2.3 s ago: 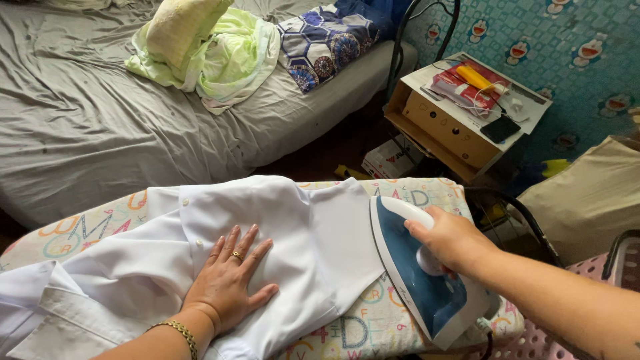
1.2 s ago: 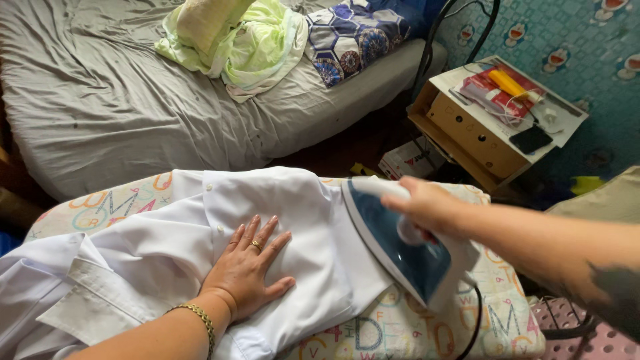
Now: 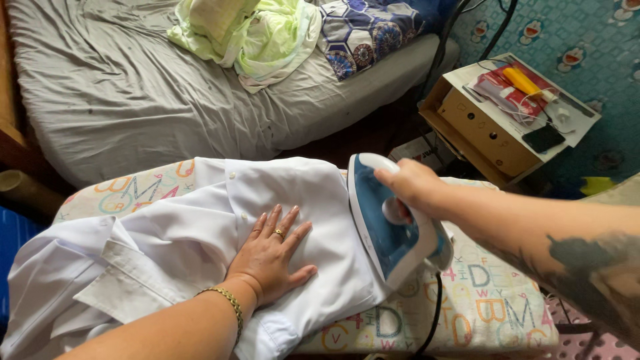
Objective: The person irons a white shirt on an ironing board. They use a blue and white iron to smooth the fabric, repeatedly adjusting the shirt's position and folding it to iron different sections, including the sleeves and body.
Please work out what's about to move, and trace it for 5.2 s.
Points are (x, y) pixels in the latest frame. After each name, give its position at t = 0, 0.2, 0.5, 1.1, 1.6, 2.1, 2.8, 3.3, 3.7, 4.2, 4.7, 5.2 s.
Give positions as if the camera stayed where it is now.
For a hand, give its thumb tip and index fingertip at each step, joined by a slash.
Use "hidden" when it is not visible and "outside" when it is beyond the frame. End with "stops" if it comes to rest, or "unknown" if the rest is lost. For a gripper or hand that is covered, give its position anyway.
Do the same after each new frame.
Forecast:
blue and white iron: (397, 218) (407, 251) (398, 218) (422, 283) (453, 307) (473, 267) (456, 265) (418, 264) (396, 222) (441, 283) (428, 218) (463, 246)
right hand: (378, 172)/(390, 186) (385, 201)/(398, 209) (377, 169)/(393, 183) (398, 232)/(414, 233) (432, 266)/(438, 255) (449, 222)/(461, 222) (428, 225)/(437, 215) (398, 218)/(407, 223) (378, 174)/(389, 187) (424, 241)/(439, 247) (410, 175)/(423, 184) (445, 202)/(452, 207)

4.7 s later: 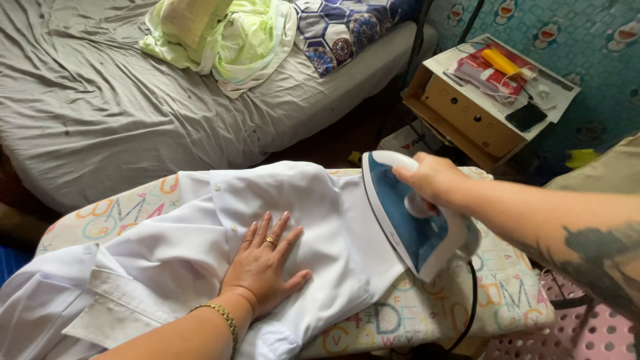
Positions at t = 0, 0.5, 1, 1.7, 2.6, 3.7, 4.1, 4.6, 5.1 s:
blue and white iron: (417, 212) (453, 236) (436, 254) (399, 233) (386, 229) (451, 277) (460, 258) (440, 216) (420, 243)
right hand: (396, 171)/(409, 178) (432, 195)/(440, 199) (412, 216)/(417, 207) (377, 187)/(389, 197) (366, 186)/(380, 194) (427, 233)/(442, 238) (435, 211)/(450, 220) (413, 179)/(421, 183) (389, 207)/(400, 207)

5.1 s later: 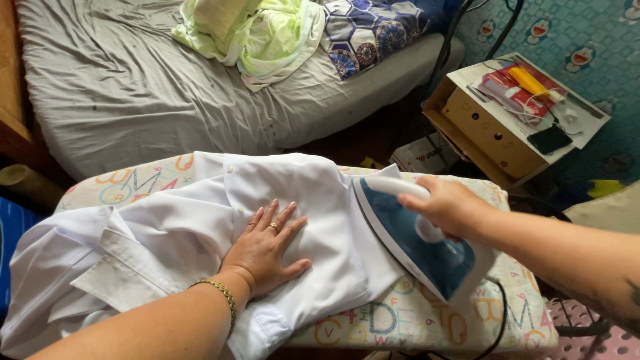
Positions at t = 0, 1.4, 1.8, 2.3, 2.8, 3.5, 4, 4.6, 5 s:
blue and white iron: (426, 237) (401, 236) (461, 255) (513, 227) (602, 268) (592, 251) (601, 263) (592, 247) (573, 248)
white button-up shirt: (212, 245) (212, 245) (212, 245) (212, 245) (212, 245) (245, 229) (243, 231) (210, 234) (208, 232)
left hand: (308, 264)/(305, 216) (309, 260)/(306, 216) (309, 263)/(307, 217) (321, 260)/(319, 212) (347, 251)/(340, 211) (389, 297)/(391, 263) (389, 271)/(384, 257) (318, 214)/(320, 206) (288, 228)/(297, 208)
right hand: (397, 200)/(408, 202) (386, 203)/(406, 210) (435, 222)/(451, 225) (457, 184)/(470, 188) (550, 214)/(563, 232) (566, 210)/(576, 225) (574, 225)/(579, 239) (536, 200)/(529, 208) (542, 205)/(547, 221)

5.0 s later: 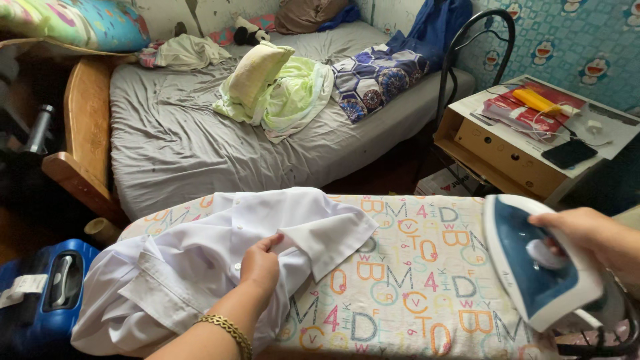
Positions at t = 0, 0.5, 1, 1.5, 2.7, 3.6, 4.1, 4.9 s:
blue and white iron: (545, 260) (572, 277) (569, 284) (559, 280) (259, 234) stops
white button-up shirt: (220, 265) (220, 267) (221, 269) (219, 269) (327, 202) (234, 269) (281, 241) (255, 225)
left hand: (270, 255)/(281, 238) (312, 248)/(311, 237) (313, 257)/(316, 248) (303, 279)/(297, 266) (296, 242)/(315, 250) (144, 262)/(165, 269) (192, 258)/(214, 257) (147, 235)/(166, 231)
right hand: (532, 221)/(545, 238) (565, 239)/(579, 258) (560, 251)/(572, 275) (544, 228)/(563, 224) (363, 76)/(346, 80) (269, 286)/(288, 283) (421, 183)/(421, 184) (337, 211)/(330, 216)

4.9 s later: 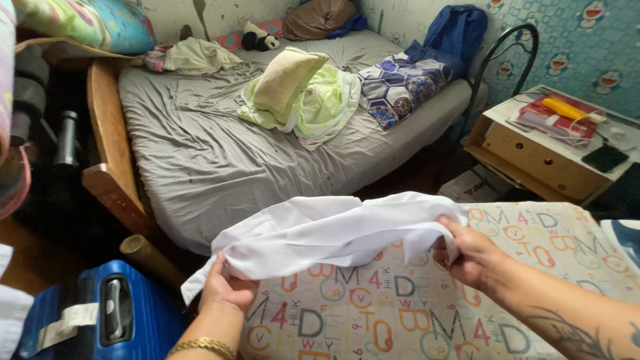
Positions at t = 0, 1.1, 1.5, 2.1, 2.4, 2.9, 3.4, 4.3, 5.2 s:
white button-up shirt: (325, 235) (307, 234) (343, 248) (341, 263) (333, 253) (312, 239) (368, 235) (389, 247) (389, 247)
left hand: (220, 253)/(237, 247) (197, 280)/(204, 276) (247, 297)/(251, 301) (248, 281)/(218, 271) (380, 252)/(376, 237) (386, 217)/(369, 220) (421, 269)/(388, 226) (435, 282)/(436, 280) (428, 262)/(424, 256)
right hand: (436, 218)/(429, 224) (392, 198)/(392, 205) (458, 230)/(457, 235) (437, 255)/(437, 252) (434, 244)/(425, 253) (387, 200)/(381, 205) (504, 222)/(497, 227) (450, 182)/(455, 190) (476, 233)/(483, 209)

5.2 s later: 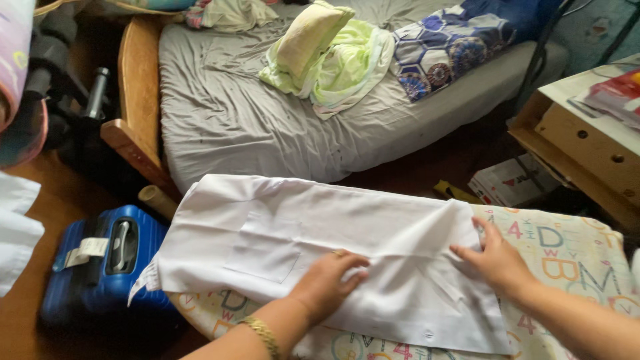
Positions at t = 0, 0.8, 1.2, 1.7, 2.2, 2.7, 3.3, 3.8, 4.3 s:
blue and white iron: (636, 268) (636, 268) (636, 268) (636, 268) (636, 268) outside outside (525, 327) (332, 226)
white button-up shirt: (330, 250) (318, 248) (315, 259) (324, 263) (315, 258) stops
left hand: (363, 276)/(365, 267) (181, 265)/(143, 260) (175, 276)/(163, 259) (211, 262)/(200, 237) (310, 293)/(317, 245) (371, 339)/(380, 255) (383, 345)/(393, 261) (302, 274)/(265, 232) (311, 266)/(266, 225)
right hand: (454, 250)/(477, 221) (490, 317)/(504, 277) (508, 353)/(505, 319) (515, 343)/(506, 327) (467, 273)/(482, 242) outside (538, 235)/(530, 222) (464, 268)/(461, 244) (325, 196)/(335, 181)

